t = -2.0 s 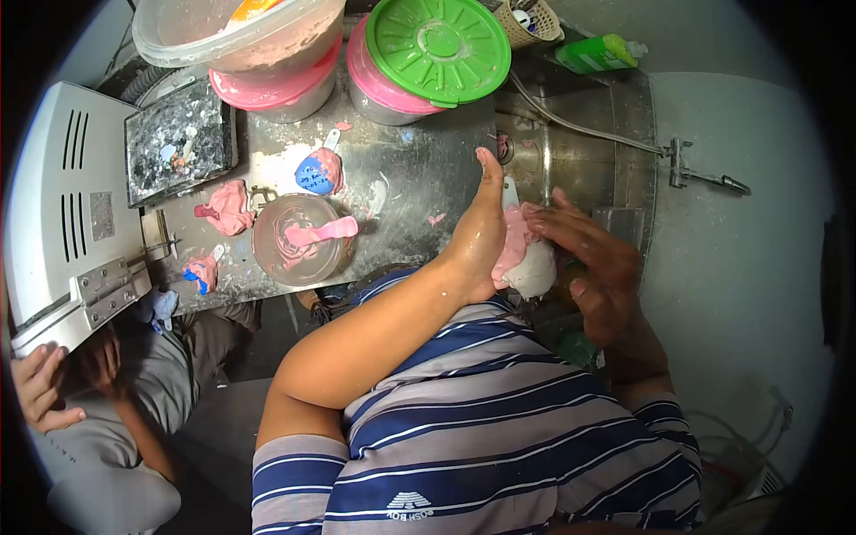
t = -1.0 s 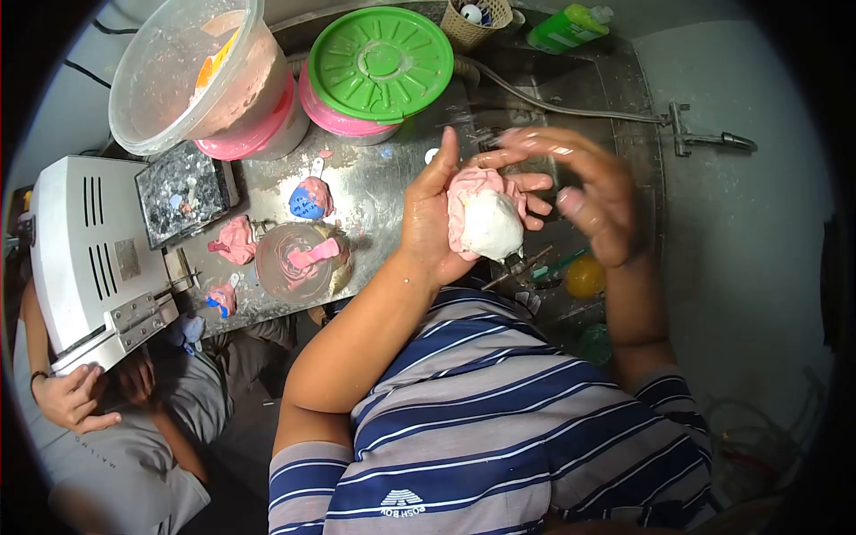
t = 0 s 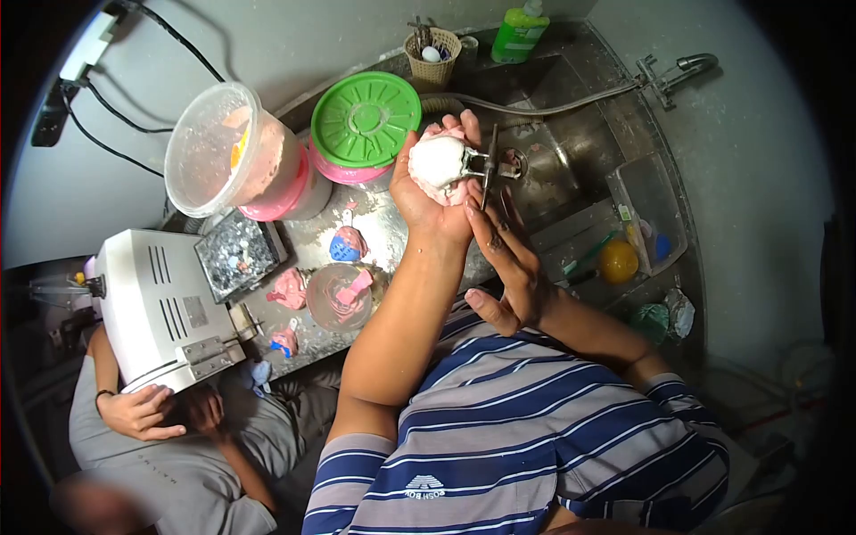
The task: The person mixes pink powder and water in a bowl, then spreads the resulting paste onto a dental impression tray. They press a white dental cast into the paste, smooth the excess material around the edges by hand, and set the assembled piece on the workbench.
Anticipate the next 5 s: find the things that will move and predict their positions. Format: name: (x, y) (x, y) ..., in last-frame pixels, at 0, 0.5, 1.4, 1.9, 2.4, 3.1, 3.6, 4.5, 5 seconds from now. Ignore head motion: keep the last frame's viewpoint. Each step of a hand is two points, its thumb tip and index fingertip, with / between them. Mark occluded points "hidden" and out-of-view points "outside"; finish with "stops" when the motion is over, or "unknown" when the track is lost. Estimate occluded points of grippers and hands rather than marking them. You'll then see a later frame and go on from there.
dental impression tray with pink paste and white cast: (443, 165) (456, 194) (464, 231) (458, 237) (452, 241) (448, 247) (446, 233) (417, 215) (402, 213)
left hand: (406, 135)/(426, 137) (413, 152)/(438, 163) (448, 200)/(473, 180) (442, 202)/(472, 179) (442, 210)/(468, 195) (434, 215)/(458, 201) (407, 202)/(438, 184) (329, 233)/(397, 167) (306, 253)/(374, 182)
right hand: (474, 290)/(477, 204) (515, 295)/(513, 231) (465, 250)/(473, 209) (461, 254)/(459, 213) (459, 255)/(455, 228) (450, 260)/(455, 225) (457, 258)/(465, 214) (437, 221)/(439, 197) (423, 216)/(423, 194)

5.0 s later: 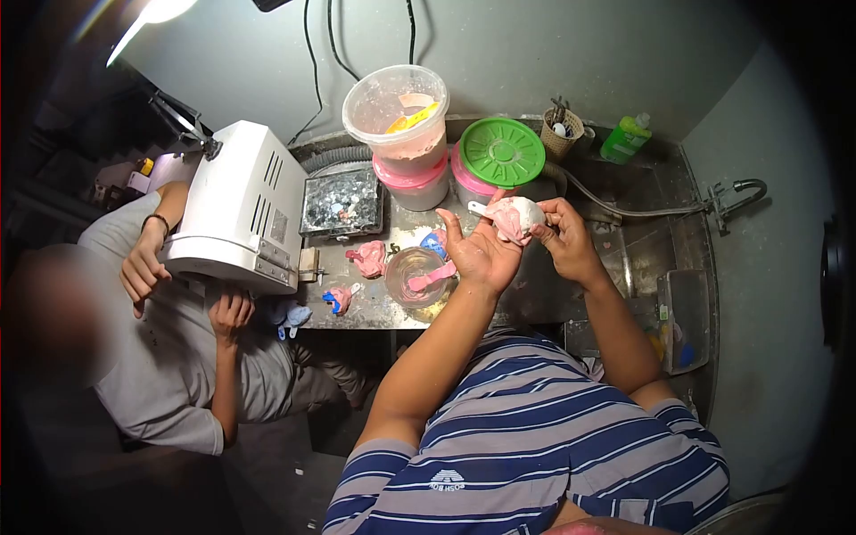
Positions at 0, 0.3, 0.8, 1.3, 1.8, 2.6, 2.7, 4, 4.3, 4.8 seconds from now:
dental impression tray with pink paste and white cast: (515, 218) (517, 209) (536, 191) (536, 183) (529, 180) (498, 175) (496, 176) (490, 207) (496, 202) (529, 179)
left hand: (435, 211)/(503, 189) (427, 210)/(499, 192) (409, 214)/(494, 183) (395, 220)/(485, 186) (393, 218)/(485, 187) (396, 214)/(478, 185) unknown
right hand: (530, 225)/(534, 211) (538, 212)/(536, 202) (568, 183)/(547, 194) (567, 175)/(551, 188) (568, 172)/(551, 194) (524, 176)/(519, 180) (519, 178)/(517, 179) (501, 232)/(512, 202) (508, 225)/(519, 199) (558, 180)/(546, 183)

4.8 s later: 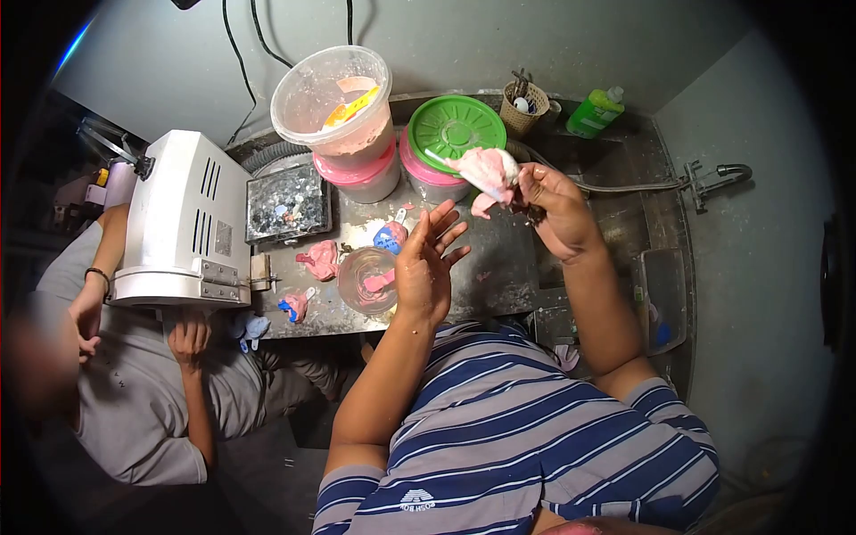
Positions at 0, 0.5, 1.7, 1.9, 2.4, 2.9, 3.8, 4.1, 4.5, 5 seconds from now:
dental impression tray with pink paste and white cast: (488, 173) (542, 148) (632, 154) (660, 154) (668, 121) (657, 101) (411, 250) (375, 269) (347, 286) (344, 317)
left hand: (414, 213)/(452, 205) (440, 214)/(475, 201) (518, 291)/(528, 206) (525, 294)/(536, 211) (492, 236)/(498, 218) (493, 230)/(499, 200) (368, 241)/(389, 226) (331, 259)/(355, 238) (306, 288)/(327, 267) (302, 327)/(318, 305)
right hand: (523, 172)/(509, 175) (587, 131)/(555, 140) (686, 170)/(623, 100) (723, 168)/(664, 107) (713, 107)/(646, 46) (674, 155)/(604, 65) (440, 275)/(438, 230) (456, 239)/(460, 222) (441, 287)/(444, 271) (386, 300)/(381, 298)

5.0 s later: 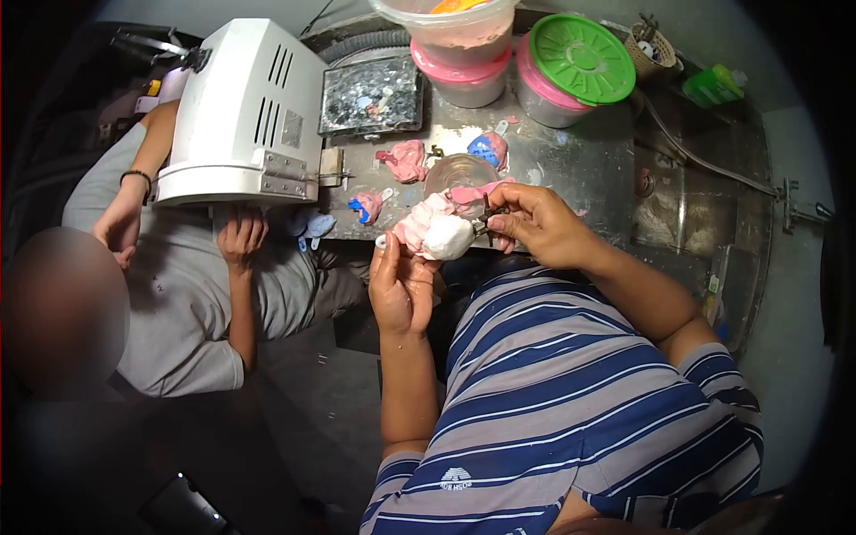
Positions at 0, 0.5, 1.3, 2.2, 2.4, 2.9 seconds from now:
dental impression tray with pink paste and white cast: (436, 230) (402, 256) (402, 224) (380, 218) (392, 215) (388, 213)
left hand: (383, 235)/(406, 212) (388, 272)/(393, 254) (388, 243)/(391, 237) (382, 235)/(375, 214) (392, 236)/(387, 216) (391, 235)/(380, 207)
right hand: (489, 220)/(482, 216) (412, 227)/(422, 230) (589, 179)/(593, 176) (489, 253)/(500, 204) (488, 254)/(485, 218) (541, 239)/(545, 242)

